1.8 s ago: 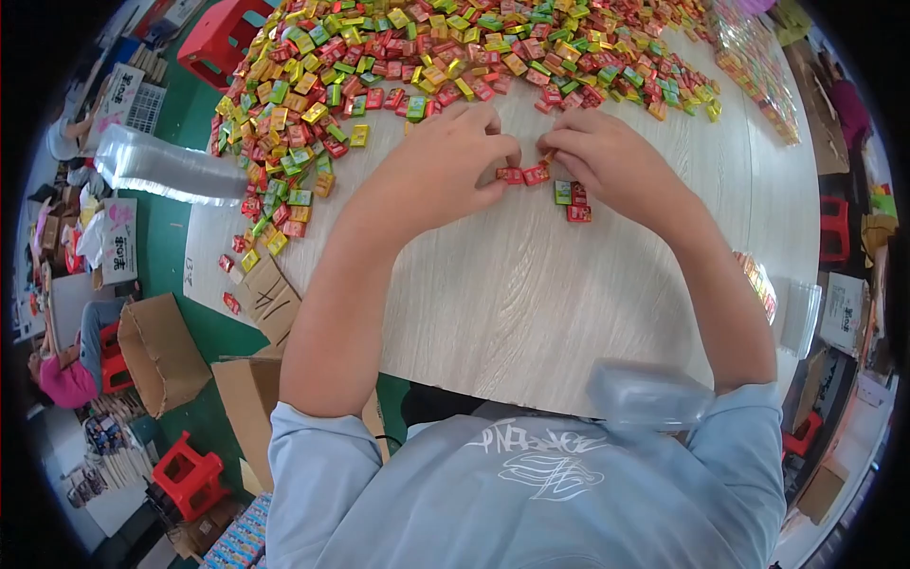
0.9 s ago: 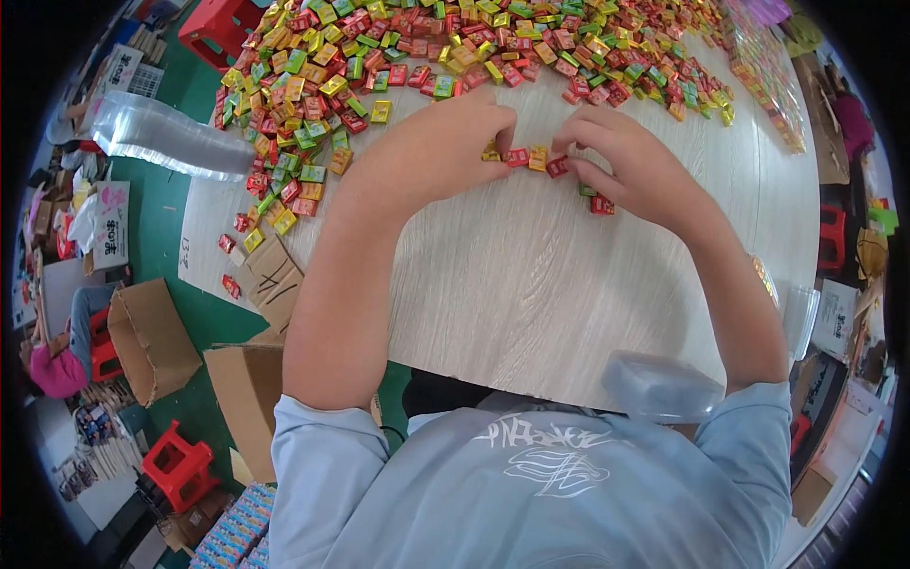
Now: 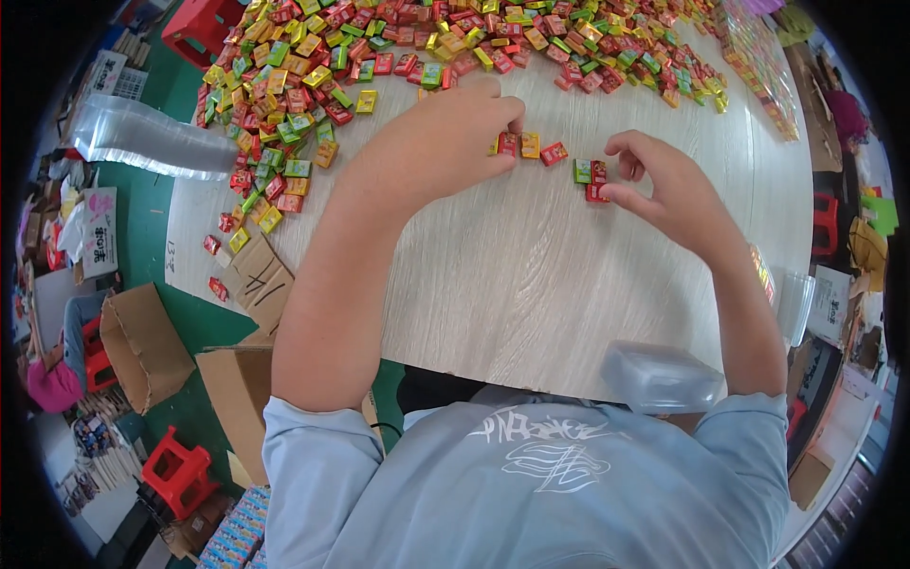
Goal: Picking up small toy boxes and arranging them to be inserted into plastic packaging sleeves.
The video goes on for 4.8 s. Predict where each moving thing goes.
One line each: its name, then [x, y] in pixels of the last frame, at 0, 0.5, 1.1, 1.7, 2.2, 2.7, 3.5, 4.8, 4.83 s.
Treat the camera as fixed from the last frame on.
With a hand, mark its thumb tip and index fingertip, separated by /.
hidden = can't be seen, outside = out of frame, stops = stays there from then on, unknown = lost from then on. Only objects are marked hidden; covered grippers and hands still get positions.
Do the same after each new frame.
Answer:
stack of clear plastic trays: [663, 377] [663, 377] [663, 377] [663, 377] [663, 377] [663, 377] [637, 368] [656, 386] [657, 386]
row of small colorful toy boxes: [530, 145] [544, 155] [573, 163] [558, 162] [566, 168] [690, 361] [638, 353] [741, 352] [747, 350]
left hand: [505, 158]/[506, 129] [524, 166]/[531, 133] [546, 163]/[545, 119] [508, 173]/[531, 117] [553, 178]/[564, 150] [667, 381]/[702, 354] [598, 383]/[629, 358] [617, 404]/[653, 355] [616, 404]/[653, 355]
right hand: [614, 186]/[616, 162] [632, 183]/[627, 159] [632, 193]/[633, 165] [616, 172]/[616, 136] [589, 192]/[586, 159] [702, 391]/[723, 359] [660, 386]/[681, 363] [750, 377]/[751, 376] [753, 374]/[753, 373]

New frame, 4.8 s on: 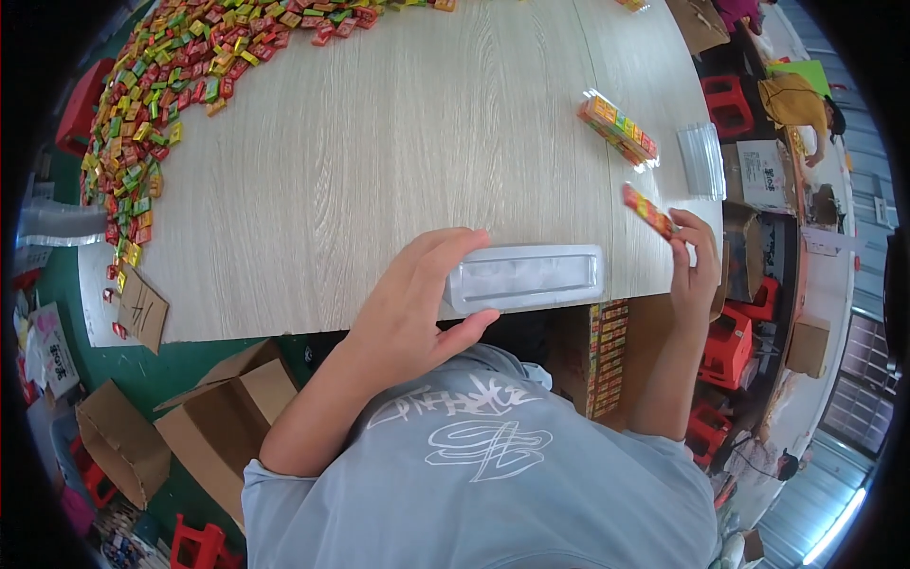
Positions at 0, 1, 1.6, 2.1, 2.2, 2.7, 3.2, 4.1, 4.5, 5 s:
row of small colorful toy boxes: [653, 215] hidden [662, 196] stops
row of small colorful toy boxes: hidden hidden hidden hidden hidden hidden hidden [447, 138] [435, 140] [438, 186]
left hand: [483, 314]/[480, 237] [405, 119]/[407, 57] [361, 146]/[356, 83] [334, 125]/[331, 69] [336, 124]/[329, 69] [332, 122]/[318, 73] [332, 120]/[318, 72] [339, 143]/[335, 98] [390, 215]/[387, 155] [418, 264]/[416, 201]
right hand: [670, 236]/[672, 236] [630, 171]/[629, 155] [458, 104]/[454, 89] [456, 106]/[459, 96] [464, 100]/[467, 90] [449, 87]/[445, 68] [429, 93]/[409, 78] [476, 151]/[468, 125] [468, 169]/[438, 144] [475, 219]/[439, 202]

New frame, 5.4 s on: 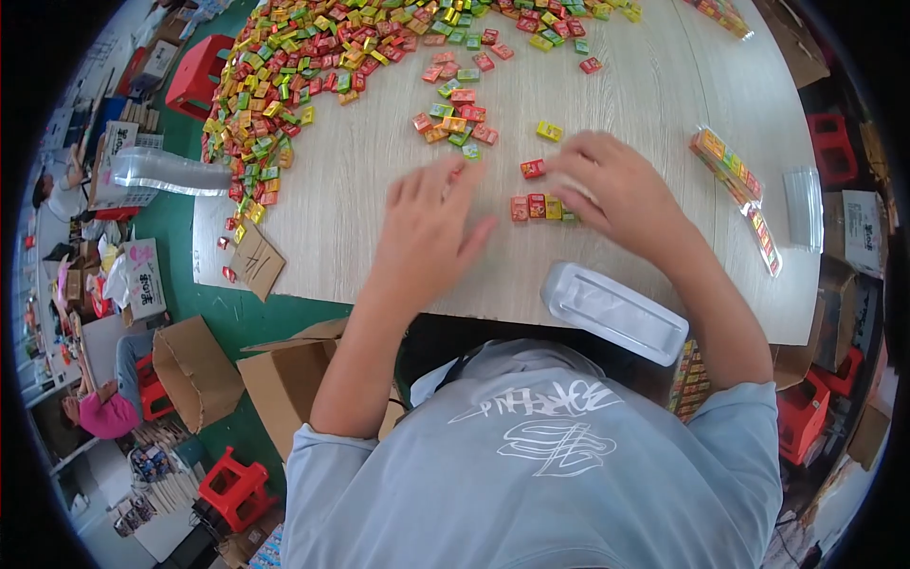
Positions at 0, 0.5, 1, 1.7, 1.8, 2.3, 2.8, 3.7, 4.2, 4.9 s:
stack of clear plastic trays: [614, 313] [614, 313] [614, 313] [614, 313] [614, 313] [614, 313] [614, 313] [614, 313] [607, 320] [578, 290]
row of small colorful toy boxes: [549, 208] [549, 208] [549, 208] [543, 205] [544, 205] [549, 202] [545, 206] [636, 303] [622, 314] [595, 279]
small red toy box: [533, 169] [603, 200] [612, 221] [627, 225] [626, 228] hidden hidden [628, 230] stops
left hand: [491, 229]/[487, 169] [461, 227]/[471, 199] [474, 227]/[482, 205] [509, 231]/[516, 189] [512, 230]/[519, 187] [531, 220]/[536, 193] [529, 221]/[528, 191] [591, 303]/[615, 273] [586, 327]/[610, 291] [560, 301]/[567, 266]
right hand: [560, 196]/[552, 174] [611, 196]/[606, 189] [623, 220]/[612, 206] [614, 235]/[613, 200] [603, 231]/[604, 190] [589, 214]/[571, 177] [563, 227]/[561, 191] [635, 336]/[647, 300] [623, 354]/[641, 313] [608, 315]/[626, 280]

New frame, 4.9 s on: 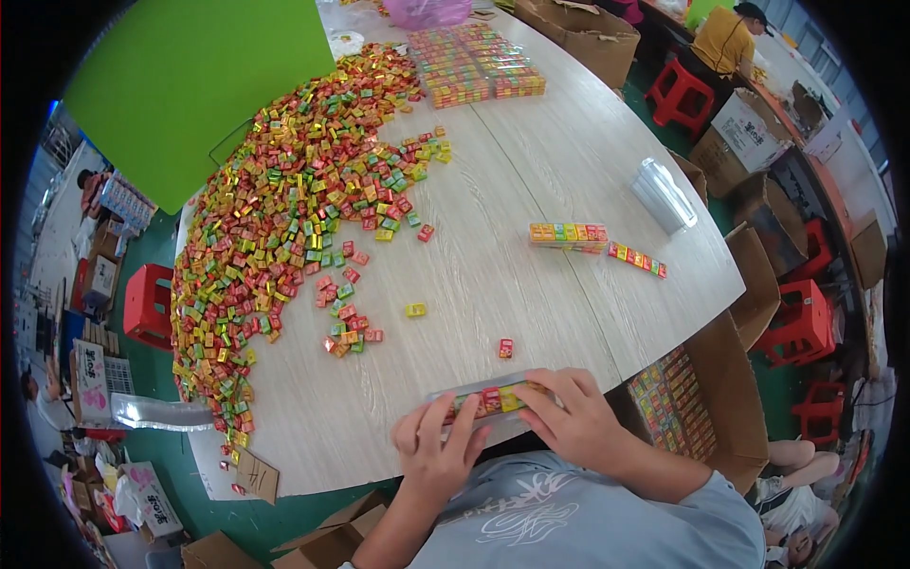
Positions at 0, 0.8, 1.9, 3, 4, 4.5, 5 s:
stack of clear plastic trays: [491, 413] [436, 398] [444, 395] [432, 396] stops
row of small colorful toy boxes: [493, 401] [436, 400] [444, 396] [429, 401] [432, 390] stops
left hand: [484, 426]/[473, 400] [425, 428]/[402, 403] unknown
right hand: [524, 417]/[517, 388] [478, 419]/[465, 395] [480, 428]/[458, 400] [470, 424]/[456, 400] [448, 410]/[446, 382] [457, 401]/[457, 384] [463, 392]/[461, 384]

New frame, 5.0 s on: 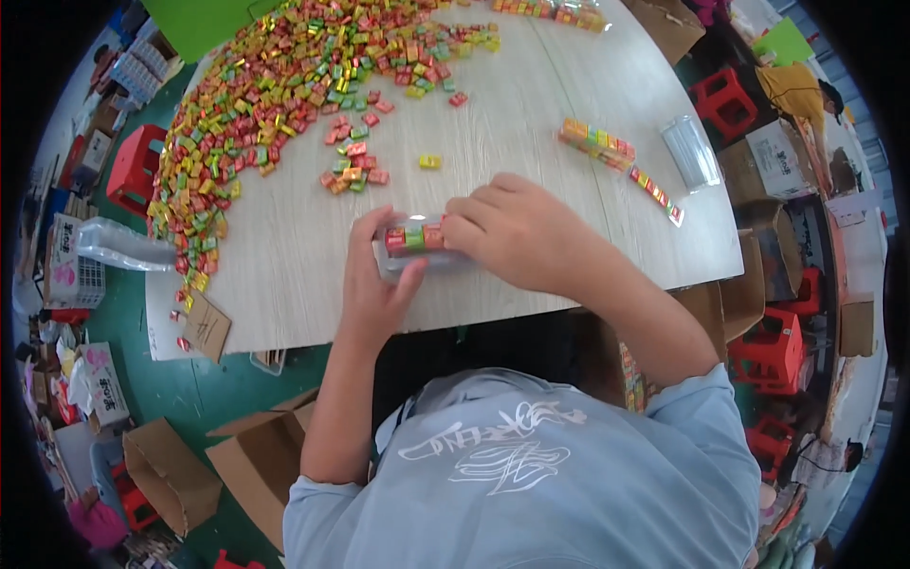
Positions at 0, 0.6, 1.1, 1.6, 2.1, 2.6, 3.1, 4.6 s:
stack of clear plastic trays: [424, 252] [444, 253] [451, 248] [453, 251] [471, 273] [480, 271] stops
row of small colorful toy boxes: [432, 239] [487, 222] [656, 200] stops
small red toy box: [516, 227] [516, 227] [516, 227] [516, 227] [516, 227] [478, 164] [430, 171] hidden
small yellow toy box: [429, 161] [429, 161] [429, 161] [429, 161] [429, 161] [429, 161] [420, 177] [389, 220]
left hand: [423, 264]/[387, 213] [421, 258]/[384, 206] [416, 271]/[390, 228] [408, 275]/[380, 231] [437, 307]/[414, 250] [369, 247]/[356, 209] [398, 237]/[390, 196] [374, 252]/[360, 219]
right hand: [467, 252]/[469, 242] [515, 242]/[512, 212] [679, 222]/[680, 207] [664, 219]/[669, 198] [620, 226]/[620, 204] [495, 182]/[482, 169] [442, 194]/[420, 176] [398, 235]/[379, 215]

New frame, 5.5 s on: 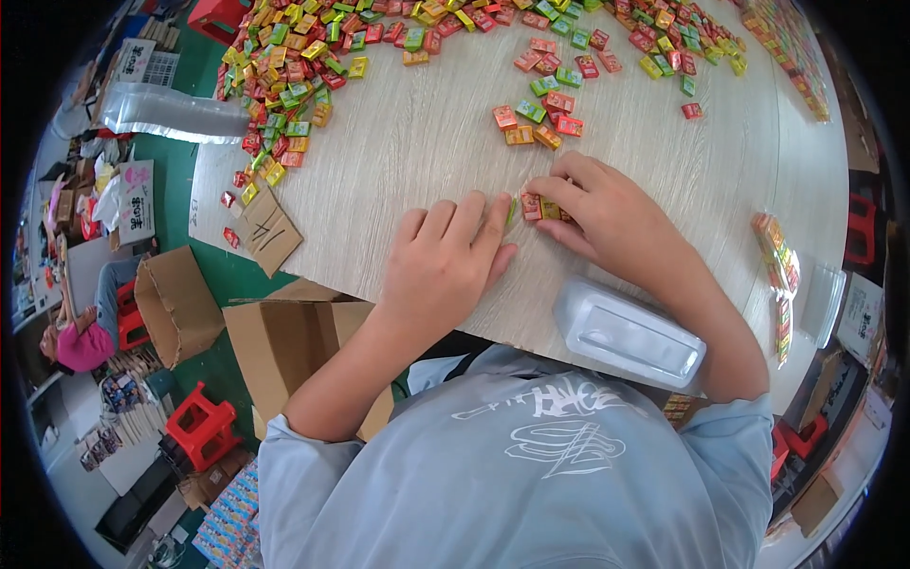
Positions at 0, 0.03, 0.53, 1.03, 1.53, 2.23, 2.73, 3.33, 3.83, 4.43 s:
row of small colorful toy boxes: [540, 208] [541, 209] [534, 208] [534, 208] [534, 208] [534, 208] [525, 208] [542, 203] [662, 315] [633, 317]
small yellow toy box: [550, 209] [549, 210] [543, 208] [543, 208] [543, 208] [543, 208] [542, 207] [552, 204] [669, 314] [648, 323]
left hand: [499, 242]/[500, 204] [500, 245]/[501, 204] [486, 187]/[492, 131] [474, 160]/[491, 126] [492, 167]/[500, 146] [476, 184]/[475, 155] [484, 234]/[488, 191] [526, 218]/[531, 187] [628, 318]/[655, 290] [566, 346]/[607, 311]
right hand: [547, 226]/[536, 191] [546, 227]/[535, 191] [562, 174]/[553, 138] [574, 179]/[561, 157] [589, 183]/[584, 164] [600, 201]/[597, 183] [591, 236]/[582, 204] [569, 225]/[564, 188] [676, 340]/[690, 309] [645, 366]/[671, 337]

